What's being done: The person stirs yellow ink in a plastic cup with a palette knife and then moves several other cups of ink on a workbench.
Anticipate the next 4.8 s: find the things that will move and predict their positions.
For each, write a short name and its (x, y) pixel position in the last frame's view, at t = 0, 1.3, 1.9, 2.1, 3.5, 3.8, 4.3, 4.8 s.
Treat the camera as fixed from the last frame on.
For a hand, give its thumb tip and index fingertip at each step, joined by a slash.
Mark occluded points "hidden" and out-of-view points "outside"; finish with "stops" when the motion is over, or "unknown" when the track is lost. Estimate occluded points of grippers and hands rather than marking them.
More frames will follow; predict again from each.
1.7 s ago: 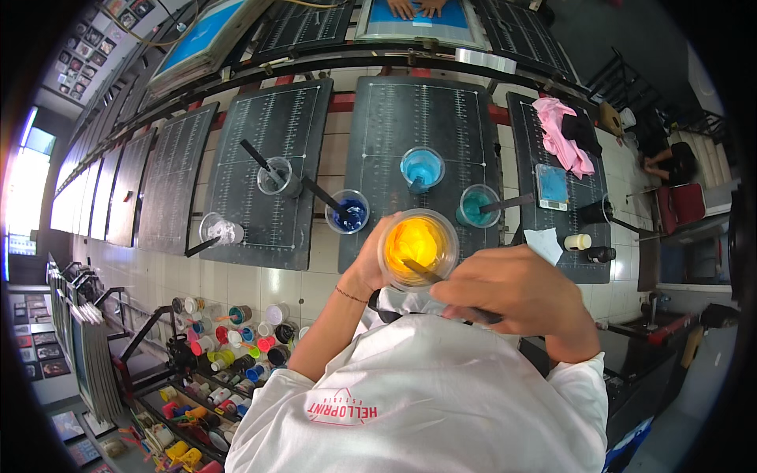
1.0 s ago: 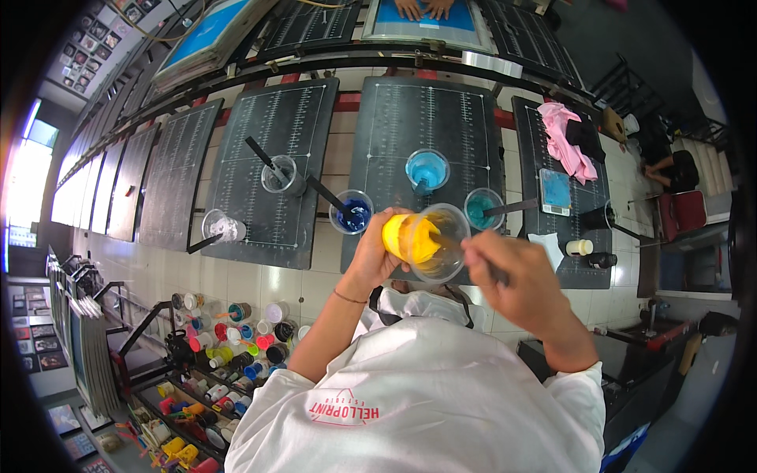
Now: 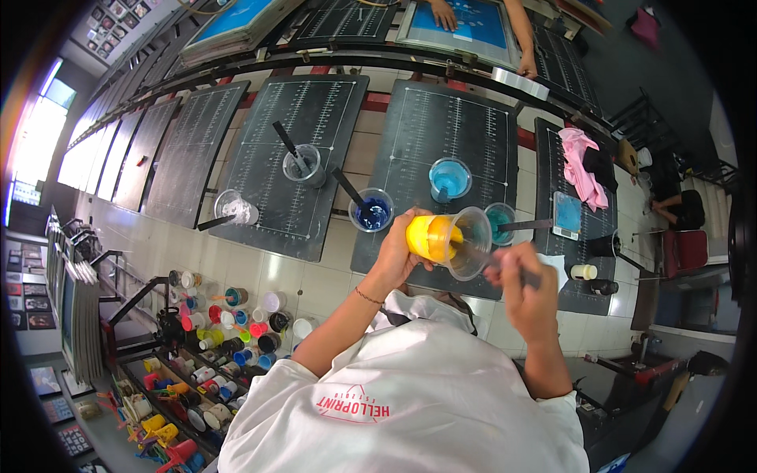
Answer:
flat metal palette knife with yellow tip: (491, 260) (500, 271) (494, 270) (503, 250) (507, 248) (497, 264) stops
left hand: (407, 209)/(433, 217) (404, 207)/(429, 212) (403, 206)/(427, 211) (404, 204)/(428, 209) (407, 199)/(433, 205) (405, 196)/(432, 201) stops
right hand: (507, 260)/(498, 263) (508, 251)/(502, 254) (502, 258)/(490, 265) (516, 248)/(504, 253) (525, 248)/(511, 252) (518, 255)/(505, 260) (527, 248)/(514, 252) (526, 249)/(512, 253)

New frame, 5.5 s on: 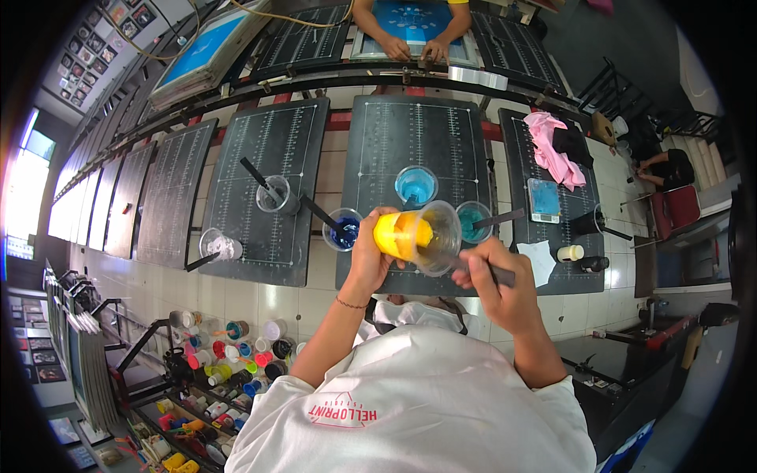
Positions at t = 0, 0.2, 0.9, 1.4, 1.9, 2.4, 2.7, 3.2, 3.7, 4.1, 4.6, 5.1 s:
clear plastic cup of yellow ink: (419, 238) (419, 238) (416, 237) (373, 229) (355, 229) (352, 237) (354, 240) (359, 244) (361, 244) (373, 247) (403, 245) (416, 240)
flat metal palette knife with yellow tip: (468, 264) (471, 251) (480, 245) (407, 246) (377, 254) (375, 260) (380, 264) (385, 267) (390, 268) (405, 271) (445, 269) (459, 249)
small white sheet: (538, 260) (538, 260) (538, 260) (538, 260) (561, 291) (545, 281) (555, 211) (568, 216) (566, 215) (562, 227) stops
left hand: (370, 210)/(397, 213) (371, 211)/(398, 213) (364, 212)/(391, 211) (352, 224)/(376, 213) (348, 223)/(373, 215) (343, 231)/(368, 220) (343, 234)/(367, 224) (347, 239)/(369, 227) (346, 239)/(370, 226) (352, 242)/(377, 228) (368, 227)/(399, 218) (394, 214)/(426, 222)
right hand: (491, 246)/(479, 252) (486, 248)/(477, 255) (483, 243)/(475, 246) (512, 272)/(509, 253) (578, 298)/(576, 295) (551, 293)/(549, 290) (546, 227)/(543, 223) (553, 223)/(548, 218) (552, 227)/(539, 229) (546, 240)/(543, 241) (467, 303)/(469, 251) (468, 295)/(460, 270)

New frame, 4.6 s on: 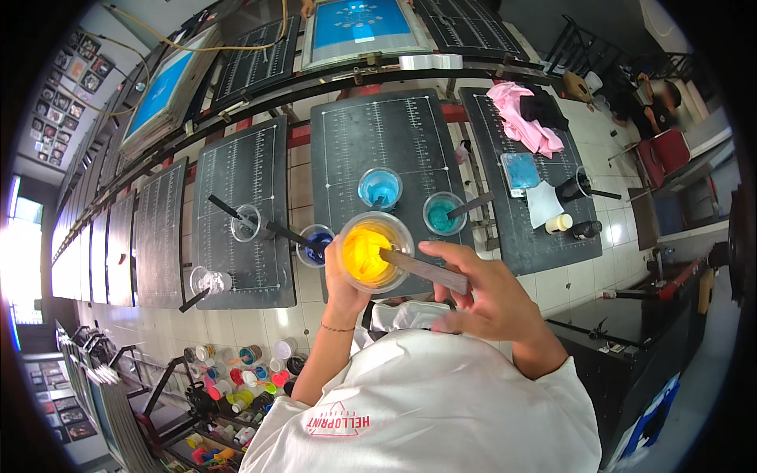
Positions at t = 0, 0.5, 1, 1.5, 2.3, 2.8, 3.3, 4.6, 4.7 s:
clear plastic cup of yellow ink: (374, 252) (385, 245) (394, 243) (391, 239) (392, 231) (394, 255) (396, 256) (392, 238) (397, 246)
flat metal palette knife with yellow tip: (421, 268) (410, 256) (425, 251) (425, 237) (437, 233) (419, 268) (414, 303) (425, 251) (432, 280)
left hand: (335, 240)/(365, 226) (358, 223)/(392, 225) (362, 220)/(398, 227) (346, 217)/(379, 218) (341, 214)/(374, 213) (362, 221)/(395, 225) (363, 221)/(398, 232) (340, 224)/(369, 220) (343, 225)/(371, 222)
right hand: (435, 308)/(430, 252) (428, 302)/(412, 279) (441, 304)/(425, 276) (442, 268)/(434, 254) (451, 242)/(447, 236) (419, 282)/(405, 258) (430, 318)/(409, 307) (424, 261)/(421, 258) (425, 262)/(422, 259)

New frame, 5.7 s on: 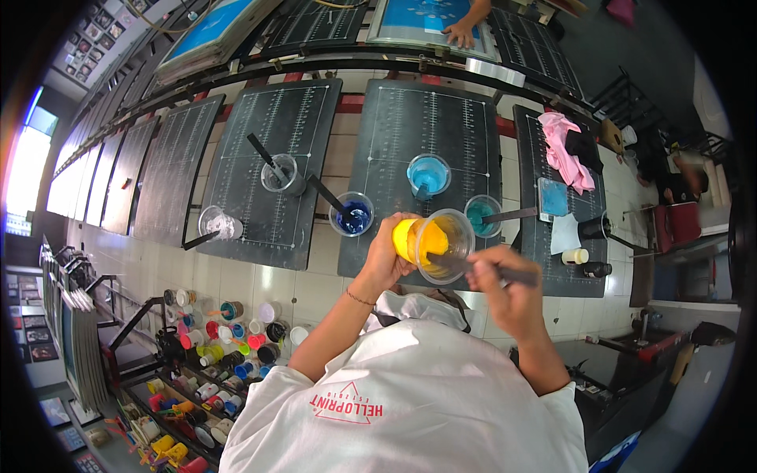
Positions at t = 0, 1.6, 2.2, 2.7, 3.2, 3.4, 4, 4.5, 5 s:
flat metal palette knife with yellow tip: (479, 267) (483, 260) (474, 276) (497, 257) (493, 249) (498, 248) (481, 267) (499, 250) (489, 258)
right hand: (487, 250)/(483, 247) (475, 264)/(473, 257) (478, 261)/(475, 257) (486, 259)/(478, 257) (488, 251)/(481, 248) (496, 252)/(488, 250) (489, 256)/(481, 255) (489, 253)/(481, 254) (494, 252)/(486, 251)

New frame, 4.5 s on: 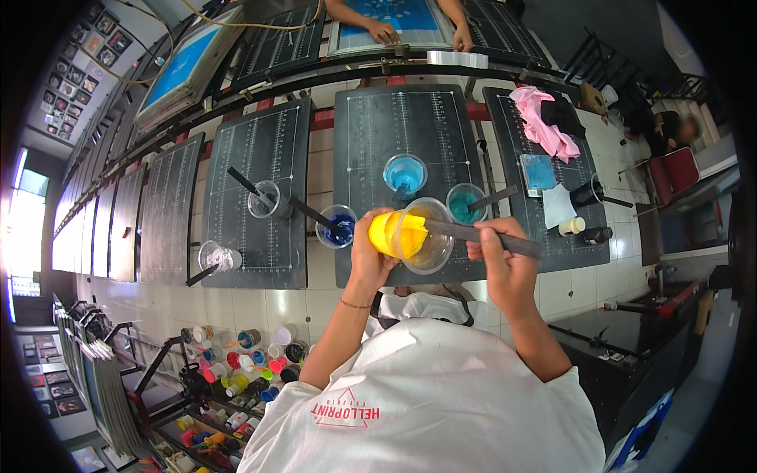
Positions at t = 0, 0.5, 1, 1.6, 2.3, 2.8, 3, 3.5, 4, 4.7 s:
flat metal palette knife with yellow tip: (479, 236) (470, 246) (466, 256) (474, 240) (466, 251) (464, 260) (465, 251) (467, 257) (473, 259) (463, 264)
left hand: (367, 211)/(393, 211) (368, 214)/(394, 214) (370, 213)/(396, 215) (369, 215)/(395, 215) (370, 212)/(395, 215) (370, 212)/(396, 213) (370, 212)/(395, 214) (375, 218)/(399, 219) stops

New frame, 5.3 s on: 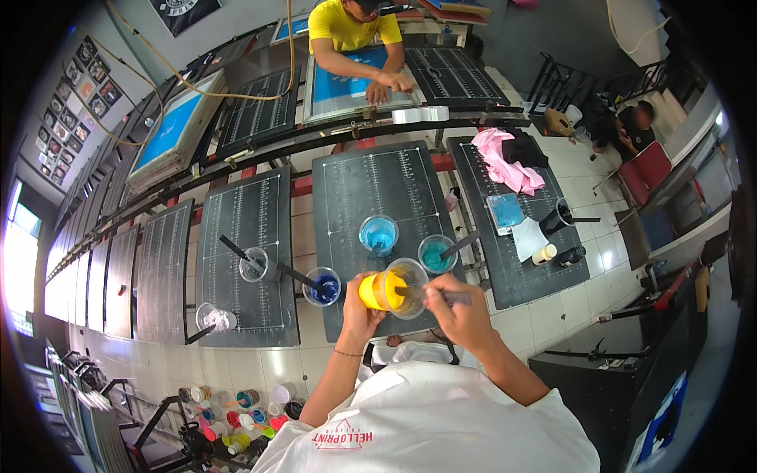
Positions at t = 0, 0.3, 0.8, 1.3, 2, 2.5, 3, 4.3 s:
clear plastic cup of yellow ink: (394, 290) (394, 287) (395, 293) (388, 281) (370, 153) (365, 169) (359, 169) (359, 169)
flat metal palette knife with yellow tip: (433, 294) (433, 296) (433, 306) (429, 259) (397, 131) (385, 153) (374, 153) (374, 153)
cup of dark blue ink with stirrer: (323, 287) (323, 287) (323, 287) (323, 287) (323, 287) (323, 287) (324, 256) (326, 188)
cup of light blue ink with stirrer: (378, 234) (378, 234) (378, 234) (378, 234) (378, 234) (378, 234) (378, 234) (355, 220)
left hand: (356, 274)/(378, 274) (355, 272)/(376, 272) (356, 274)/(378, 274) (347, 266)/(371, 262) (346, 284)/(369, 279) (341, 329)/(332, 324) (344, 266)/(319, 252) (368, 234)/(353, 224)
right hand: (430, 296)/(427, 295) (434, 287)/(431, 289) (434, 294)/(430, 295) (427, 248)/(413, 239) (390, 126)/(389, 140) (376, 152)/(386, 161) (435, 219)/(430, 207) (484, 309)/(486, 302)

